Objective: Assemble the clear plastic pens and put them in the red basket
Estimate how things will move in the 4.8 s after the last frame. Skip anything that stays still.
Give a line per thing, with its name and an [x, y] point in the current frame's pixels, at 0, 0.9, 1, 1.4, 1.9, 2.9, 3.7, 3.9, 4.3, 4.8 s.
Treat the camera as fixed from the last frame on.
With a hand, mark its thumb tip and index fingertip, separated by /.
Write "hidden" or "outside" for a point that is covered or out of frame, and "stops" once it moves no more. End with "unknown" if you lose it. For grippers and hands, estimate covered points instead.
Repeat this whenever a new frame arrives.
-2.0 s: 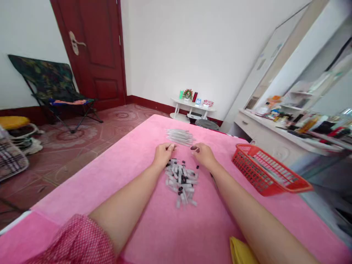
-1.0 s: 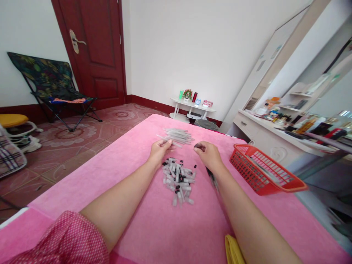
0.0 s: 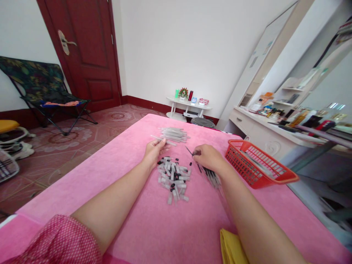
clear pen barrel: [163, 141] [164, 141] [164, 142] [164, 138] [160, 140] [166, 142] [168, 143] [168, 143] [170, 144] [171, 145]
black ink refill: [191, 153] [185, 151] [185, 150] [173, 137] hidden hidden hidden hidden hidden hidden
small black pen end plug: [191, 164] [191, 164] [191, 164] [191, 164] [190, 161] [187, 150] stops
left hand: [167, 139]/[166, 141] [168, 140]/[168, 142] [170, 141]/[169, 143] [161, 137]/[161, 137] [163, 137]/[163, 138] [170, 141]/[169, 142] [172, 143]/[171, 143] [173, 143]/[172, 143] stops
right hand: [196, 157]/[194, 157] [192, 154]/[189, 154] [191, 153]/[188, 152] [192, 138]/[191, 137] [191, 160]/[188, 159] [185, 147]/[187, 146] [183, 150]/[185, 147] [182, 150]/[185, 148] [184, 147]/[185, 150] [184, 145]/[185, 154]

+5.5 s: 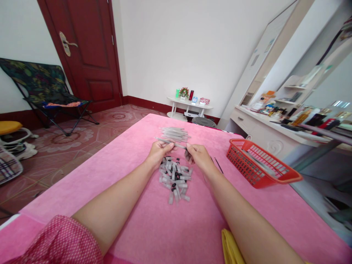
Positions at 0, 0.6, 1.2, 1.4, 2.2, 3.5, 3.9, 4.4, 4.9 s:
clear pen barrel: [172, 144] [172, 144] [173, 145] [162, 139] [166, 141] [180, 146] [182, 147] stops
small black pen end plug: [186, 148] [187, 150] [187, 151] [172, 147] hidden hidden hidden hidden hidden
clear pen cap: hidden hidden hidden hidden [176, 161] [197, 143] [194, 145] [193, 146] [193, 149]
left hand: [175, 144]/[174, 143] [175, 145]/[175, 144] [176, 145]/[175, 144] [166, 137]/[167, 137] [169, 139]/[172, 139] [178, 146]/[179, 152] [178, 147]/[180, 151] [179, 148]/[179, 151] [179, 151]/[181, 152]
right hand: [186, 143]/[186, 155] [184, 145]/[185, 154] [186, 143]/[186, 156] [177, 157]/[179, 160] [177, 161]/[174, 158] [197, 144]/[194, 140] [194, 146]/[189, 144] [193, 146]/[189, 148] [193, 150]/[190, 152]

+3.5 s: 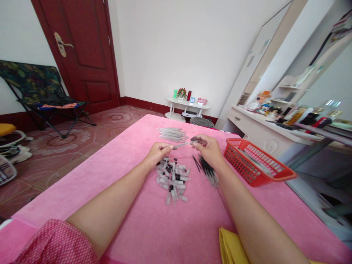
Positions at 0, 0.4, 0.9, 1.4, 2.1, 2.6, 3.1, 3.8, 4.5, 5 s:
clear pen barrel: [177, 147] [179, 147] [178, 148] [179, 150] [207, 137] hidden hidden hidden hidden hidden
clear pen cap: [194, 143] [191, 146] [189, 146] [190, 149] [200, 132] hidden hidden hidden hidden hidden
bunch of clear pen barrels: [173, 134] [173, 134] [173, 134] [173, 134] [173, 134] [173, 134] [173, 134] [169, 135] [171, 144] [174, 146]
left hand: [175, 146]/[176, 152] [175, 148]/[177, 152] [176, 149]/[176, 152] [176, 151]/[178, 152] [165, 138]/[172, 140] [163, 139]/[168, 143] [159, 137]/[164, 142] [157, 135]/[164, 140] stops
right hand: [194, 144]/[191, 140] [190, 146]/[185, 144] [190, 147]/[186, 148] [190, 150]/[187, 152] [211, 141]/[209, 143] [220, 142]/[218, 141] [185, 150]/[183, 145] [163, 128]/[168, 124] [162, 138]/[168, 136] [176, 145]/[176, 145]

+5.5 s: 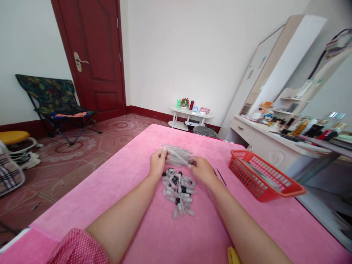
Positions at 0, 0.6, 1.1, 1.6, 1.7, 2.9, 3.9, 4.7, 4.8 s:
clear pen barrel: [177, 155] [168, 153] [169, 153] [170, 153] [170, 153] [174, 157] [163, 150] [172, 154] [172, 153]
black ink refill: hidden [203, 176] [201, 174] [189, 162] [189, 162] [184, 158] hidden hidden hidden
small black pen end plug: hidden hidden hidden hidden hidden hidden [180, 171] [187, 158] [187, 158]
left hand: [166, 148]/[170, 154] [173, 151]/[173, 152] [172, 150]/[172, 152] [169, 149]/[169, 150] [169, 149]/[170, 151] [176, 153]/[175, 154] [163, 149]/[163, 149] [174, 152]/[173, 153] [174, 152]/[174, 153]
right hand: [190, 166]/[188, 165] [204, 168]/[205, 168] [206, 177]/[205, 175] [196, 167]/[192, 167] [196, 167]/[192, 167] [188, 160]/[188, 157] [183, 174]/[180, 173] [188, 159]/[187, 156] [188, 159]/[187, 156]

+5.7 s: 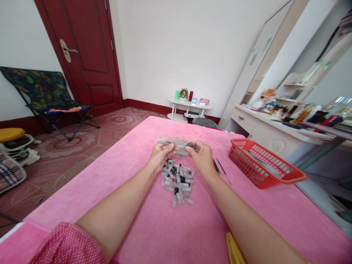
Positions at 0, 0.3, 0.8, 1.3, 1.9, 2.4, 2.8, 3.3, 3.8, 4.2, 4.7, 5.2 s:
clear pen barrel: [173, 145] [174, 145] [174, 145] [174, 145] [174, 145] [174, 146] [172, 144] [165, 137] [173, 144] [182, 147] [182, 148] [184, 149]
clear pen cap: hidden hidden hidden hidden hidden hidden hidden [175, 162] [196, 142] [195, 143] [192, 146] [192, 147]
left hand: [175, 145]/[174, 143] [175, 145]/[174, 143] [175, 144]/[174, 143] [175, 145]/[175, 143] [175, 145]/[174, 143] [175, 145]/[174, 143] [173, 143]/[171, 141] [167, 139]/[170, 137] [176, 145]/[178, 143] [179, 151]/[182, 147] [180, 150]/[182, 151] [179, 154]/[182, 150]
right hand: [187, 148]/[186, 148] [187, 147]/[185, 149] [185, 147]/[185, 150] [187, 145]/[186, 154] [185, 146]/[186, 154] [185, 145]/[186, 157] [184, 145]/[182, 159] [176, 164]/[170, 158] [196, 142]/[196, 138] [196, 142]/[197, 140] [192, 146]/[190, 146] [190, 147]/[192, 149]

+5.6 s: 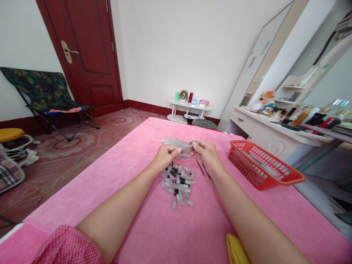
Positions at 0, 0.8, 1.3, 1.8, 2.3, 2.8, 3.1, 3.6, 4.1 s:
clear pen barrel: [184, 148] [186, 150] [244, 136] hidden hidden hidden hidden hidden hidden
clear pen cap: [192, 145] [195, 148] [234, 132] hidden hidden hidden hidden hidden hidden
clear pen barrel: hidden hidden hidden hidden hidden [182, 156] [182, 147] [166, 143] [164, 143]
black ink refill: hidden hidden [203, 168] [203, 168] [203, 168] [202, 168] [202, 168] [201, 167] [190, 154]
left hand: [183, 149]/[183, 155] [185, 153]/[187, 152] [171, 143]/[173, 145] [168, 148]/[171, 145] [173, 147]/[174, 151] [174, 147]/[175, 153] [176, 147]/[176, 153] [169, 141]/[170, 142] [165, 139]/[166, 141]
right hand: [191, 143]/[191, 145] [190, 151]/[190, 149] [249, 140]/[249, 139] [211, 145]/[208, 144] [197, 155]/[193, 151] [191, 161]/[190, 155] [194, 155]/[191, 153] [199, 163]/[202, 161] [195, 159]/[193, 160]

